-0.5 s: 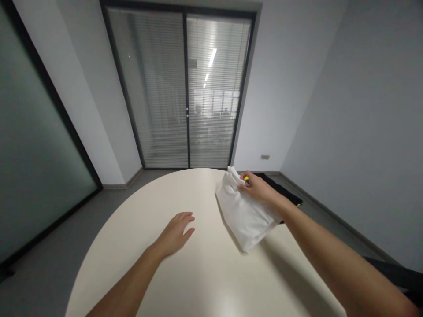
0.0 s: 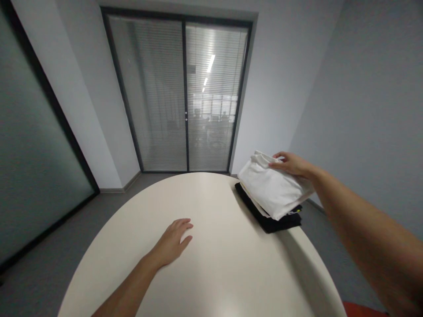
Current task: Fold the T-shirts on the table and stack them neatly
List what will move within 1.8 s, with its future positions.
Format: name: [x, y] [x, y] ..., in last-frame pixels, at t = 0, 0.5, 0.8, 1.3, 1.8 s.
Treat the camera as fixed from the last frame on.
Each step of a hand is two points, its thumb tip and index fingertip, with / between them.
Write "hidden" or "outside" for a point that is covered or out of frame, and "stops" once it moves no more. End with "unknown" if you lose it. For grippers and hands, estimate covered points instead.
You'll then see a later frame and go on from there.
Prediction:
white T-shirt: [260, 208] [271, 200] stops
left hand: [189, 236]/[193, 228] [189, 235]/[193, 227] [189, 235]/[193, 227] [199, 240]/[198, 222] unknown

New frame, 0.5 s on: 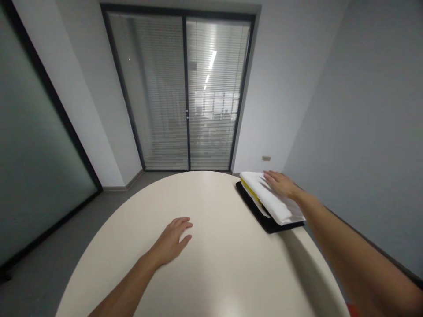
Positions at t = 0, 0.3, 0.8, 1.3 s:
left hand: [188, 235]/[192, 226] [189, 234]/[192, 226] [199, 239]/[198, 221] unknown
right hand: [265, 177]/[264, 174] [254, 188]/[255, 182] [217, 234]/[217, 215] unknown

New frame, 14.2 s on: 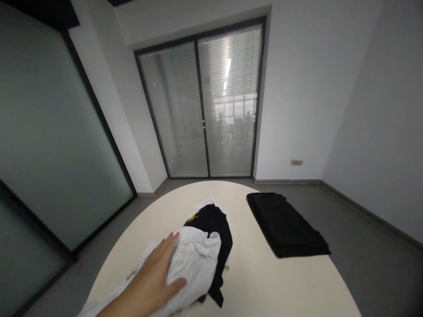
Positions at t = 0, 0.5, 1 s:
white T-shirt: [184, 266] [181, 266] [196, 262]
left hand: [179, 279]/[178, 237] [173, 261]/[177, 258] [192, 235]/[188, 216]

